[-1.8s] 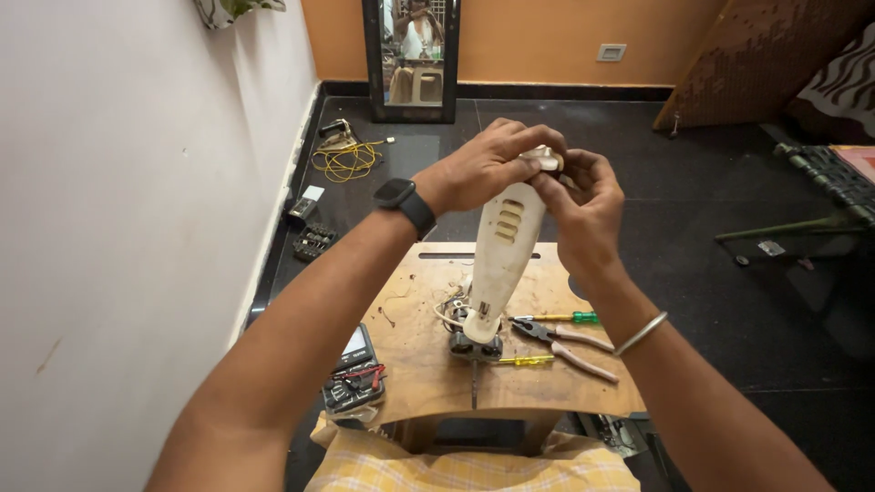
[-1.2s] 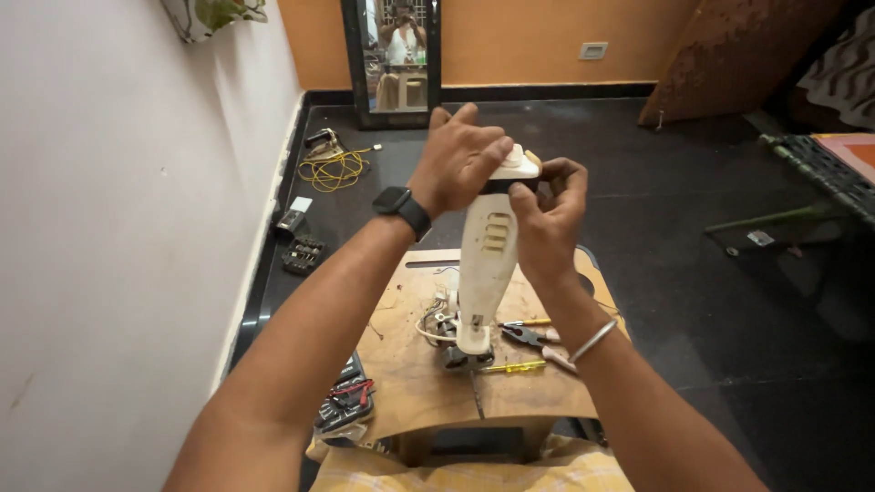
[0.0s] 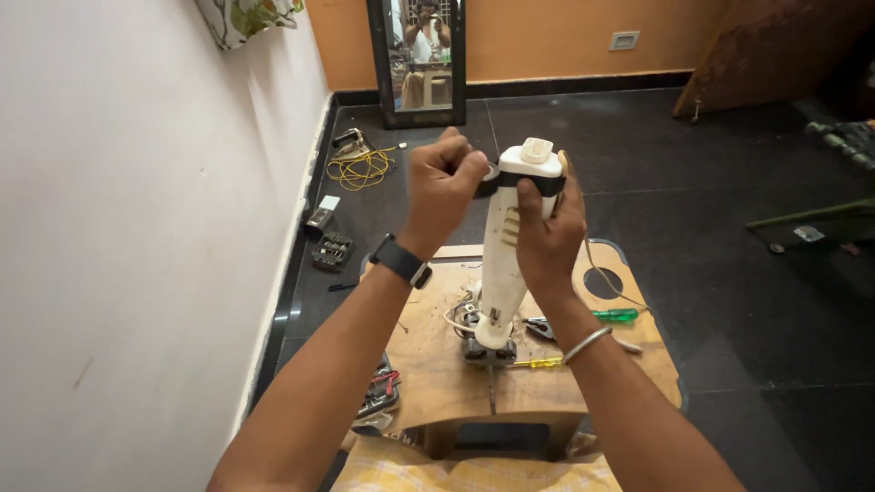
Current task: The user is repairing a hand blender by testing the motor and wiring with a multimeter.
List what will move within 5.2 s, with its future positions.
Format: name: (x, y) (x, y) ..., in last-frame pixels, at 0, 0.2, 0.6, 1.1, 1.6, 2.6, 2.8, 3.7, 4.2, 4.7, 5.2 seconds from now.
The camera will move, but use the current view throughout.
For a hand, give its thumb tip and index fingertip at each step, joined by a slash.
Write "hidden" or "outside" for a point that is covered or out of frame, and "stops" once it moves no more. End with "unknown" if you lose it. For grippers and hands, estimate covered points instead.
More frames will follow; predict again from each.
white hand blender: (507, 249) (499, 252) (505, 252) (499, 250) (501, 241) (502, 244) (500, 243) (487, 246) stops
black electrical tape roll: (484, 178) (511, 189) (545, 194) (547, 193) (549, 182) (550, 189) (569, 191) (552, 189) (548, 181) (540, 170) (543, 162)
left hand: (482, 154)/(458, 178) (513, 167)/(501, 186) (551, 167)/(536, 191) (549, 164)/(542, 177) (468, 158)/(505, 165) (496, 157)/(495, 194) (494, 157)/(497, 194) (509, 170)/(502, 168) (489, 161)/(501, 182) (491, 169)/(506, 179) (461, 148)/(501, 140)
right hand: (522, 182)/(554, 155) (513, 180)/(548, 163) (491, 192)/(557, 162) (521, 193)/(556, 164) (551, 172)/(560, 164) (546, 211)/(550, 175) (556, 214)/(576, 185) (545, 219)/(553, 190) (555, 198)/(553, 181) (544, 184)/(534, 162) (527, 180)/(513, 161)

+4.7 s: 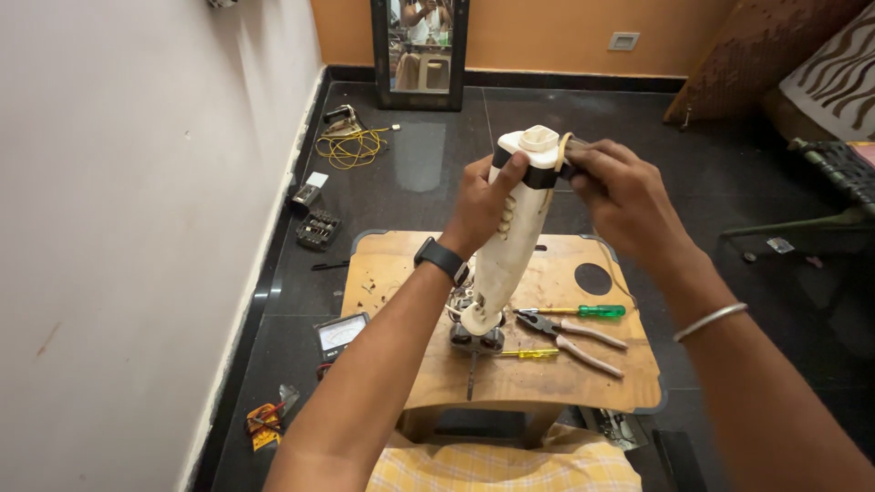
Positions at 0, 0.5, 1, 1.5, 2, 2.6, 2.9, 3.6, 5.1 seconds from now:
black electrical tape roll: (571, 164) (571, 156) (549, 155) (527, 154) (505, 153) (523, 169) (553, 178) (539, 176) (571, 194)
left hand: (522, 158)/(531, 171) (492, 134)/(531, 130) (516, 117)/(557, 136) (532, 128)/(540, 139) (525, 115)/(507, 151) (522, 144)/(506, 168) (559, 157)/(557, 161) (527, 122)/(548, 117) (548, 164)/(522, 157)
right hand: (574, 179)/(566, 155) (554, 174)/(542, 152) (577, 165)/(566, 145) (528, 181)/(564, 160) (538, 180)/(580, 156) (538, 172)/(585, 167) (531, 173)/(581, 164) (554, 176)/(558, 159) (543, 217)/(576, 171)

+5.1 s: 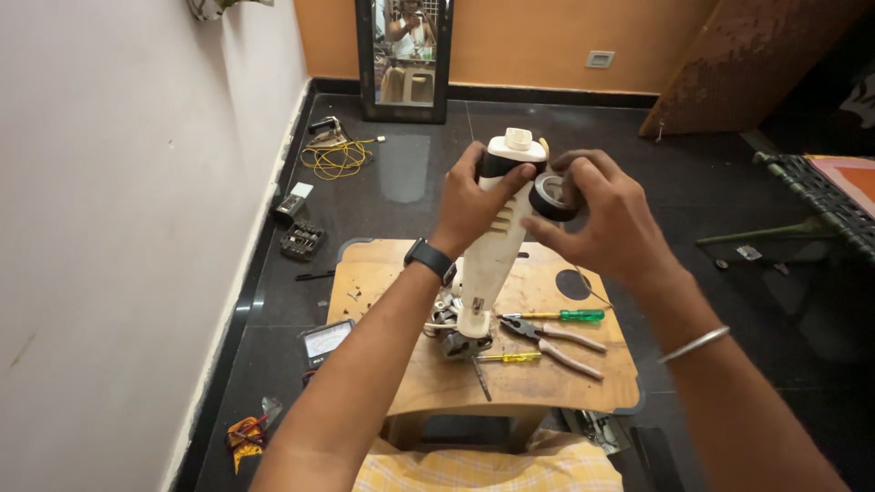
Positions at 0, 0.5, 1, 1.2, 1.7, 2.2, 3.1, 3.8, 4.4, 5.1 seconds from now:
white hand blender: (496, 239) (503, 238) (506, 242) (491, 261) (490, 241) (486, 241) (482, 240) (482, 231) (476, 229) (488, 238)
black electrical tape roll: (554, 195) (572, 180) (573, 178) (555, 231) (525, 322) stops
beige blender power cord: (577, 245) (577, 245) (577, 245) (577, 245) (577, 245) (577, 245) (577, 245) (577, 245) (571, 241) (718, 83)
left hand: (531, 171)/(506, 164) (557, 173)/(542, 156) (551, 184)/(547, 156) (520, 215)/(518, 174) (526, 180)/(519, 163) (481, 151)/(502, 150) (505, 151)/(498, 156) (497, 172)/(490, 166) (504, 229)/(479, 190) (528, 206)/(479, 141)
right hand: (528, 221)/(558, 176) (559, 180)/(564, 159) (559, 172)/(563, 166) (734, 149)/(732, 170) (517, 317)/(523, 314) (525, 171)/(519, 153) (528, 162)/(525, 184) (515, 252)/(514, 237) (557, 254)/(547, 255) (726, 82)/(698, 69)

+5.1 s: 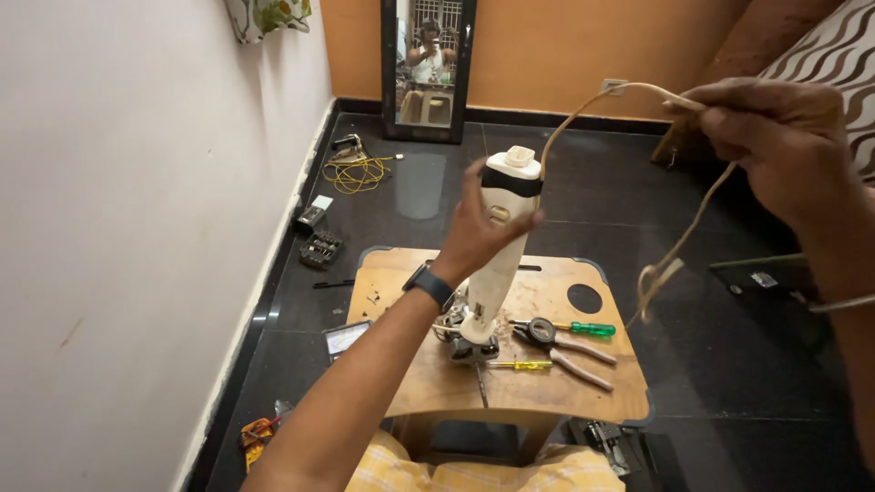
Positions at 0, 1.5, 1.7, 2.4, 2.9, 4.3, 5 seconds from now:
white hand blender: (502, 246) (469, 226) (476, 227) (489, 253) (450, 236) (487, 234) (487, 234)
beige blender power cord: (690, 107) (531, 238) (515, 267) (490, 198) (547, 254) (526, 315) (542, 306)
left hand: (539, 218)/(496, 159) (464, 175)/(479, 171) (472, 175)/(489, 182) (530, 205)/(529, 215) (446, 173)/(457, 187) (540, 310)/(527, 306) (518, 279)/(521, 281)
right hand: (714, 111)/(690, 100) (555, 257)/(552, 252) (572, 291)/(551, 271) (479, 185)/(502, 175) (570, 264)/(563, 272) (522, 280)/(500, 265) (554, 294)/(537, 284)

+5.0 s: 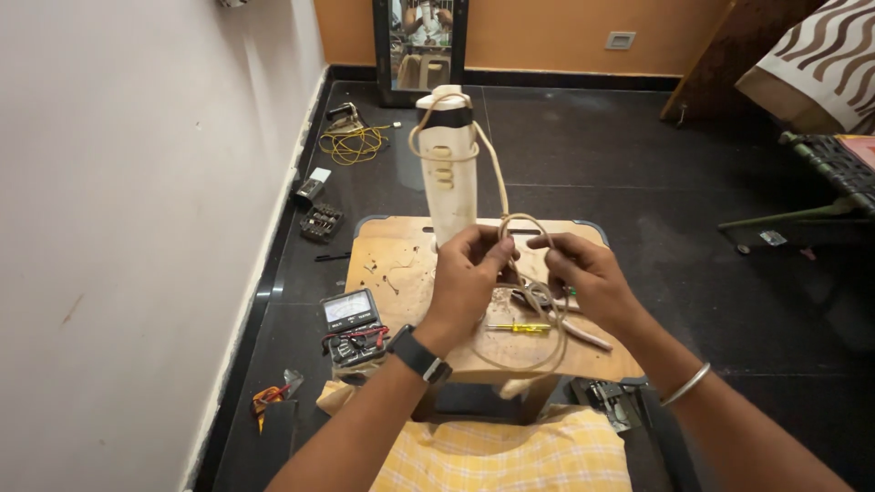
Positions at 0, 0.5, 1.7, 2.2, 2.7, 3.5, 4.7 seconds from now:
beige blender power cord: (526, 267) (547, 253) (553, 232) (531, 212) (546, 214) (552, 210) (542, 215)
left hand: (510, 242)/(514, 244) (523, 217)/(528, 216) (570, 257)/(571, 220) (528, 212)/(530, 222) (459, 172)/(492, 181) (489, 204)/(506, 204) (526, 222)/(520, 219)
right hand: (549, 256)/(532, 246) (587, 279)/(577, 246) (573, 227)/(589, 214) (567, 238)/(568, 223) (582, 222)/(583, 210) (611, 234)/(612, 228) (579, 235)/(570, 219)

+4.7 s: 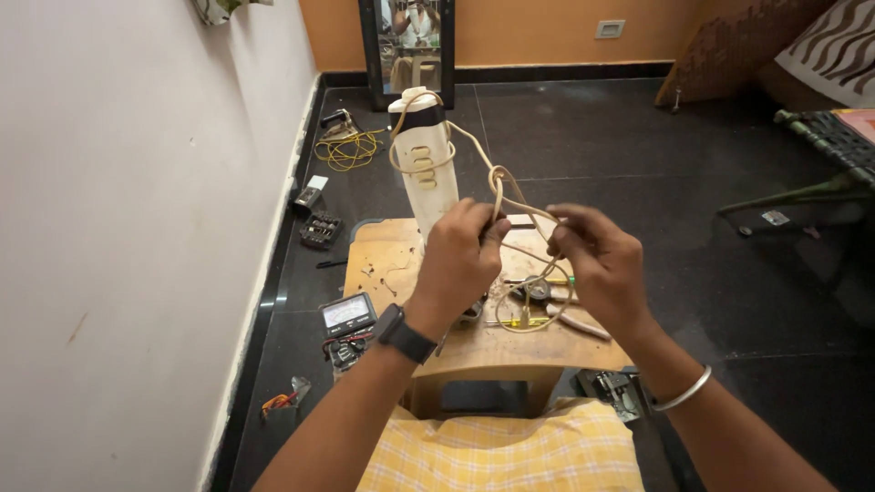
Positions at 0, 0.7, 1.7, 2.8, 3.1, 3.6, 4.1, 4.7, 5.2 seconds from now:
white hand blender: (432, 189) (432, 189) (432, 189) (432, 189) (432, 189) (432, 189) (432, 189) (432, 189) (459, 198)
beige blender power cord: (522, 213) (515, 231) (493, 230) (520, 235) (525, 214) (494, 220) (518, 186) (552, 264) (568, 225)
left hand: (506, 222)/(500, 219) (514, 225)/(511, 217) (401, 146)/(424, 156) (524, 308)/(491, 228) (375, 258)/(372, 238) (309, 199)/(331, 190) (380, 243)/(400, 243) (567, 379)/(551, 355) (493, 200)/(436, 148)
right hand: (561, 231)/(551, 215) (519, 239)/(506, 231) (516, 281)/(514, 278) (543, 257)/(534, 256) (582, 240)/(560, 243) (554, 248)/(555, 240) (610, 230)/(581, 235) (552, 276)/(533, 241) (554, 252)/(544, 221)

